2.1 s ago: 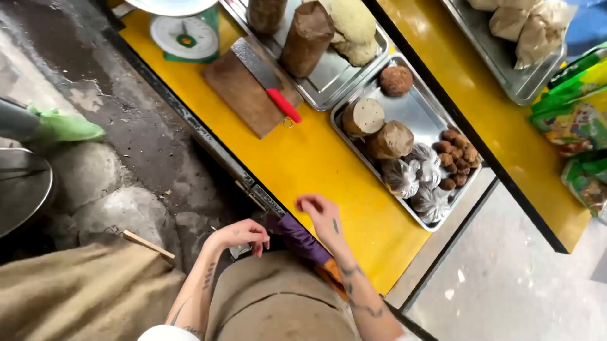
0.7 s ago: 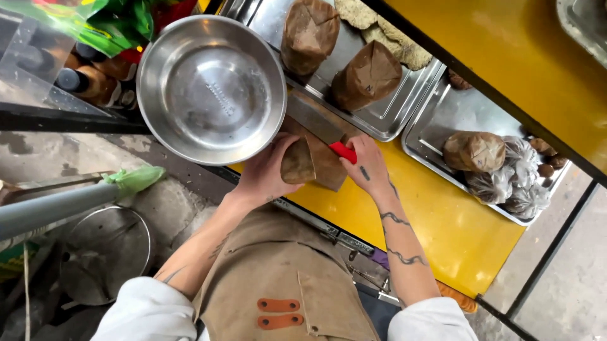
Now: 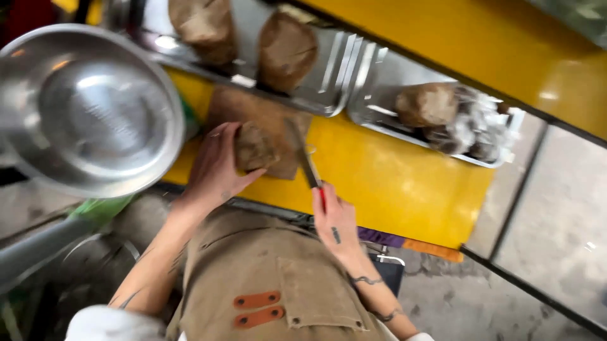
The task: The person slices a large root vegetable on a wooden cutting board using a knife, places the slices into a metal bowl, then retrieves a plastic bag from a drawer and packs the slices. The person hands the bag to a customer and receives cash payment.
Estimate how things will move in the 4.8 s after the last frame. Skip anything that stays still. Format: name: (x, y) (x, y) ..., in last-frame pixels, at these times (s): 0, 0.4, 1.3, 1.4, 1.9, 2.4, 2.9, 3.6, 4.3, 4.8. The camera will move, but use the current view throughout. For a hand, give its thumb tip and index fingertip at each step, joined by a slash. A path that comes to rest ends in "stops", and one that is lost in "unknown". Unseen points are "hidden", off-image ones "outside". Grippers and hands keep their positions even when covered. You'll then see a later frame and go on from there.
red-handled knife: (307, 166) (275, 156) (273, 156) (273, 157) (271, 157) (272, 156) (272, 156) (275, 160) (266, 141) (267, 148)
right hand: (316, 190)/(316, 192) (290, 185)/(293, 192) (288, 188)/(292, 199) (288, 188)/(292, 200) (286, 189)/(290, 201) (287, 188)/(291, 200) (287, 188)/(290, 197) (294, 193)/(296, 203) (283, 177)/(286, 180) (286, 187)/(290, 185)

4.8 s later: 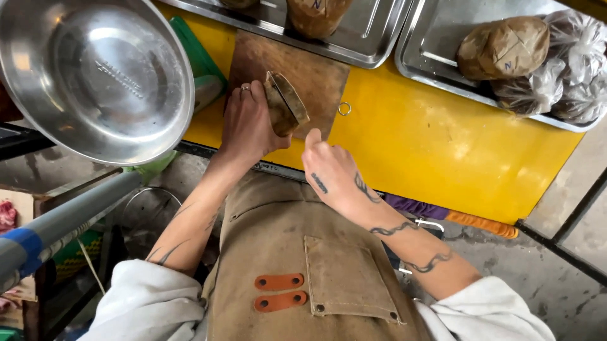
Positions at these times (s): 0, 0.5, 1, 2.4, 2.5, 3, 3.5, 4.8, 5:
red-handled knife: (291, 111) (294, 113) (281, 102) (291, 107) (291, 105) (294, 111) (278, 83) (284, 109) (283, 99)
brown-wrapped roll with cut white end: (284, 104) (279, 98) (275, 103) (278, 105) (279, 103) (278, 101) (273, 93) (277, 107) (276, 103)
left hand: (283, 140)/(261, 94) (290, 137)/(255, 92) (289, 144)/(258, 93) (284, 143)/(254, 94) (284, 143)/(254, 96) (284, 140)/(256, 102) (291, 136)/(251, 98) (281, 140)/(249, 87) (284, 141)/(257, 100)
right hand: (312, 155)/(316, 152) (313, 154)/(318, 150) (302, 140)/(302, 143) (311, 149)/(315, 156) (309, 148)/(314, 154) (323, 158)/(320, 160) (300, 123)/(302, 123) (309, 149)/(311, 152) (311, 146)/(310, 139)

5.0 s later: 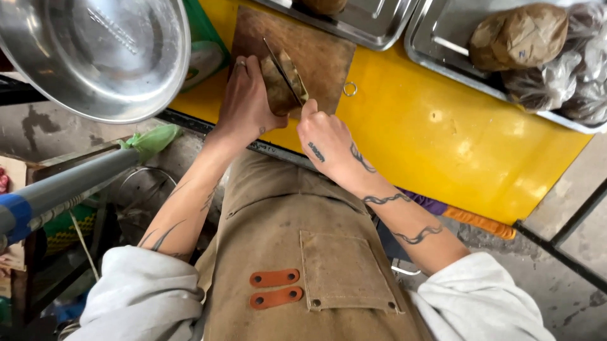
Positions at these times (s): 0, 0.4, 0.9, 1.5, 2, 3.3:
red-handled knife: (287, 80) (287, 85) (290, 91) (295, 90) (333, 94) (293, 110)
brown-wrapped roll with cut white end: (280, 83) (280, 85) (280, 87) (268, 90) (258, 101) (250, 137)
left hand: (285, 124)/(261, 78) (284, 126)/(261, 79) (283, 119)/(256, 70) (286, 119)/(245, 70) (271, 118)/(231, 78) (273, 161)/(223, 110)
right hand: (313, 130)/(312, 123) (322, 132)/(314, 138) (310, 125)/(313, 112) (311, 124)/(317, 129) (341, 133)/(348, 141) (311, 141)/(316, 145)

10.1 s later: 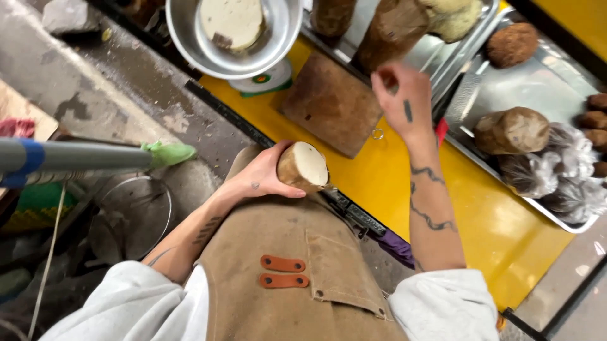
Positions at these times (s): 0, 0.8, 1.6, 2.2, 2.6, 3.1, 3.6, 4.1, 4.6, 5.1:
red-handled knife: (448, 116) (468, 133) (350, 119) (344, 116) stops
brown-wrapped roll with cut white end: (303, 167) (321, 122) (324, 120) stops
left hand: (304, 194)/(300, 143) (317, 150)/(312, 98) (328, 147)/(319, 94) (325, 143)/(321, 95) stops
right hand: (374, 75)/(375, 78) (455, 164)/(450, 171) (353, 157)/(352, 166) (345, 156)/(344, 167) (344, 156)/(343, 167) stops

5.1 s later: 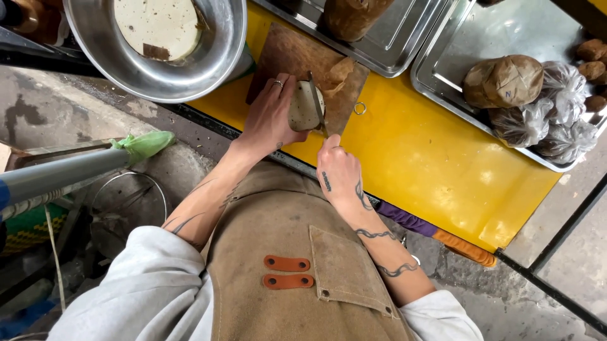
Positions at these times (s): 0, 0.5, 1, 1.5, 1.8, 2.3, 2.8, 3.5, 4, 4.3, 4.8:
red-handled knife: (319, 108) (316, 100) (316, 100) (315, 95) (345, 115) (447, 60) (445, 72) stops
brown-wrapped roll with cut white end: (303, 106) (304, 105) (305, 105) (302, 98) (303, 103) (298, 102) (299, 101) (299, 99) (305, 109) (338, 151) (329, 144)
rectangular white slice: hidden hidden hidden hidden (331, 96) (331, 96) (368, 95) (150, 35) stops
left hand: (305, 132)/(295, 82) (307, 130)/(296, 81) (311, 135)/(295, 87) (302, 133)/(293, 74) (304, 129)/(296, 78) (303, 129)/(292, 78) (302, 130)/(292, 77) (307, 133)/(291, 68) (306, 138)/(309, 84) (337, 192)/(351, 123) (346, 162)/(332, 105)
right hand: (325, 143)/(329, 157) (325, 134)/(326, 144) (329, 138)/(326, 136) (326, 139)/(333, 113) (343, 146)/(347, 158) (432, 98)/(446, 91) (358, 113)/(374, 80) (244, 52)/(249, 10) (364, 117)/(363, 109) (376, 112)/(355, 103) (328, 167)/(334, 125)

